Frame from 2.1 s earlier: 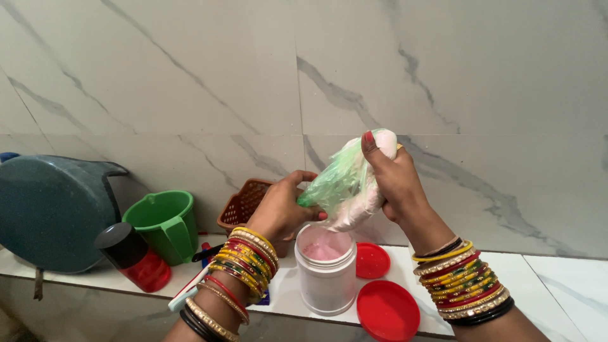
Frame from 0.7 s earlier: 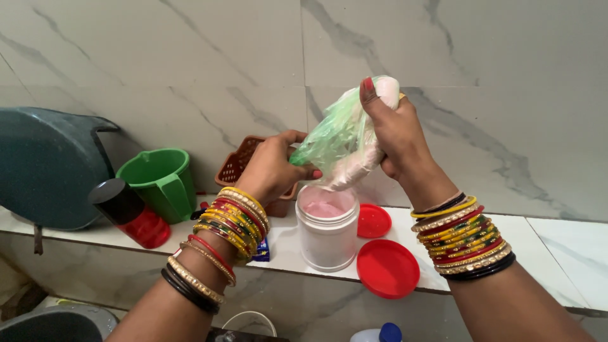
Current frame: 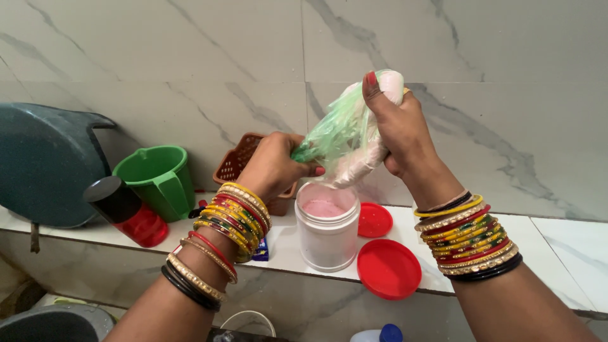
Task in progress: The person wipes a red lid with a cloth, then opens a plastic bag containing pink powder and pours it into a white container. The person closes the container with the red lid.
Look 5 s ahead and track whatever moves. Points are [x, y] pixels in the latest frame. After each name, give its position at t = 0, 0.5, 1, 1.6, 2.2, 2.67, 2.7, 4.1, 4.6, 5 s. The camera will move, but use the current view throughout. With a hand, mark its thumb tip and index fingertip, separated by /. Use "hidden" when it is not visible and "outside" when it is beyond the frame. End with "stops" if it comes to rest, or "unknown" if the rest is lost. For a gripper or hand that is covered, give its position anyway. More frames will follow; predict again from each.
left hand: [321, 173]/[314, 158] [321, 174]/[316, 157] [324, 170]/[318, 138] [322, 175]/[320, 153] [322, 174]/[316, 155] [323, 175]/[314, 136] [322, 176]/[312, 132] [321, 181]/[304, 122] [318, 183]/[304, 119] [315, 186]/[305, 129]

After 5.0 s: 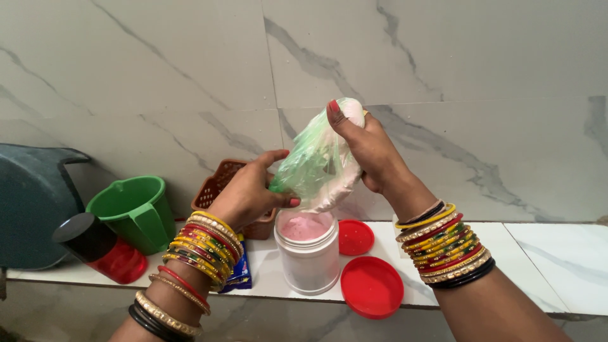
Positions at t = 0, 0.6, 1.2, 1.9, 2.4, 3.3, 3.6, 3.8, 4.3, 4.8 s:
green translucent plastic bag: [321, 160] [321, 161] [321, 164] [324, 162] [325, 163] [327, 165] [325, 167] [325, 173] [324, 179] [324, 189]
left hand: [295, 207]/[284, 152] [295, 206]/[285, 157] [296, 206]/[294, 184] [303, 203]/[296, 190] [301, 204]/[295, 191] [300, 206]/[295, 194] [299, 209]/[296, 194] [296, 214]/[293, 200] [296, 219]/[292, 205] [297, 207]/[287, 215]
right hand: [335, 105]/[328, 114] [336, 105]/[326, 118] [343, 105]/[329, 125] [340, 100]/[333, 122] [343, 98]/[336, 124] [344, 105]/[337, 132] [336, 114]/[341, 140] [334, 130]/[336, 143] [340, 115]/[342, 146] [340, 191]/[332, 169]

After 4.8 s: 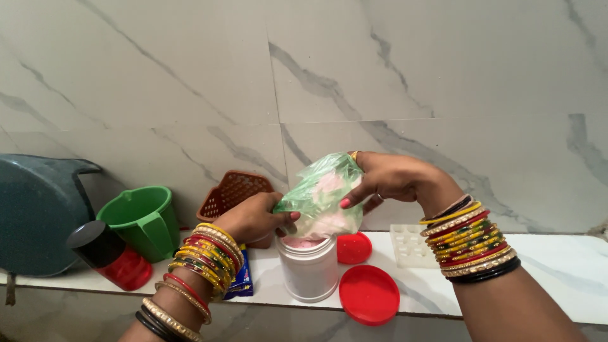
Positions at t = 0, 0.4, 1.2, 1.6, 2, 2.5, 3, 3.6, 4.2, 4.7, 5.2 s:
green translucent plastic bag: [324, 197] [325, 194] [325, 198] [322, 196] [322, 194] [320, 194] [320, 184] [317, 182] [312, 182] [307, 191] [308, 191]
left hand: [298, 214]/[289, 221] [296, 221]/[285, 223] [292, 224]/[281, 222] [292, 223]/[282, 218] [292, 222]/[281, 218] [292, 221]/[282, 217] [293, 217]/[293, 211] [294, 217]/[292, 206] [304, 215]/[290, 160] [280, 201]/[289, 193] [280, 202]/[289, 195]
right hand: [339, 198]/[332, 177] [350, 165]/[352, 164] [351, 173]/[347, 173] [346, 167]/[347, 168] [346, 161]/[345, 159] [343, 165]/[339, 164] [343, 143]/[343, 143] [336, 142]/[337, 141] [319, 144]/[318, 142] [329, 176]/[339, 150] [330, 178]/[337, 141]

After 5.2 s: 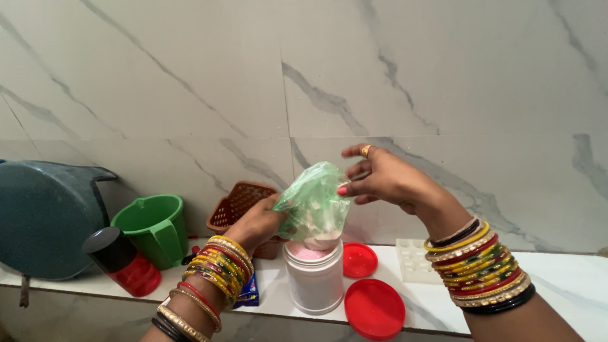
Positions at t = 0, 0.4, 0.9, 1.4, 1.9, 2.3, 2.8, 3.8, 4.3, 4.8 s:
left hand: [288, 213]/[296, 206] [286, 213]/[295, 208] [285, 213]/[295, 207] [285, 213]/[297, 208] [287, 224]/[295, 213] [306, 221]/[301, 218] [304, 221]/[300, 202] [305, 211]/[310, 196] [301, 207]/[298, 204] [304, 209]/[305, 212]
right hand: [338, 192]/[345, 156] [341, 199]/[354, 163] [338, 186]/[348, 155] [336, 178]/[341, 160] [342, 181]/[342, 187] [339, 198]/[339, 181] [343, 196]/[341, 174] [328, 210]/[327, 168] [339, 218]/[340, 168] [341, 199]/[345, 167]

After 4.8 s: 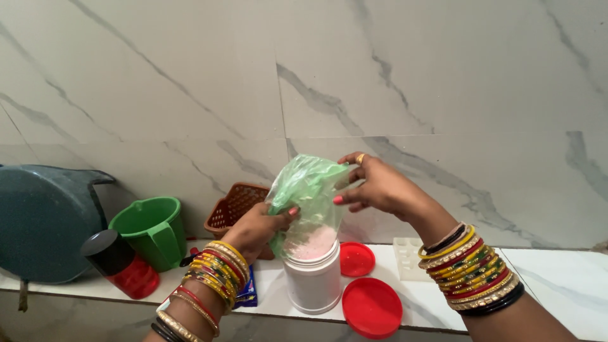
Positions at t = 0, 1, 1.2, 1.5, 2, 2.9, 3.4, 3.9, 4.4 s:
green translucent plastic bag: [307, 203] [298, 203] [296, 203] [292, 201] [289, 197] [302, 198] [304, 197] [306, 196] [296, 194]
left hand: [301, 208]/[303, 211] [292, 214]/[294, 208] [291, 213]/[293, 206] [291, 213]/[297, 208] [285, 206]/[292, 207] [297, 218]/[298, 204] [301, 229]/[294, 221] [298, 221]/[296, 218] [295, 213]/[296, 213]
right hand: [338, 197]/[342, 166] [314, 228]/[316, 204] [313, 222]/[318, 216] [310, 214]/[312, 210] [311, 220]/[325, 196] [306, 213]/[304, 198] [308, 211]/[303, 203] [309, 219]/[302, 202] [308, 207]/[329, 192]

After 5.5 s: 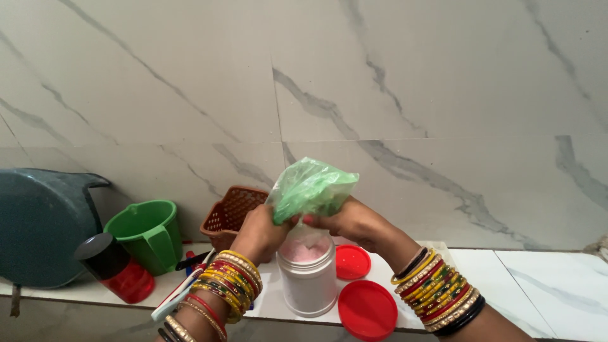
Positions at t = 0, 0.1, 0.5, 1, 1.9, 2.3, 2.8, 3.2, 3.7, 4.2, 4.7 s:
green translucent plastic bag: [310, 195] [310, 195] [310, 195] [300, 194] [302, 196] [302, 195] [307, 195] [300, 196] [298, 202] [296, 200] [292, 197]
left hand: [298, 216]/[286, 217] [296, 214]/[285, 214] [300, 220]/[288, 216] [298, 214]/[293, 212] [296, 219]/[292, 217] [293, 216]/[290, 212] [302, 213]/[296, 213] [294, 211]/[295, 207] [294, 202]/[297, 194] [292, 198]/[296, 190] [279, 183]/[290, 185]
right hand: [306, 221]/[304, 209] [311, 233]/[309, 214] [318, 227]/[317, 205] [319, 229]/[316, 213] [306, 227]/[308, 198] [309, 214]/[309, 203] [309, 215]/[305, 202] [319, 208]/[318, 198] [312, 216]/[309, 203] [317, 216]/[311, 210] [316, 224]/[314, 207]

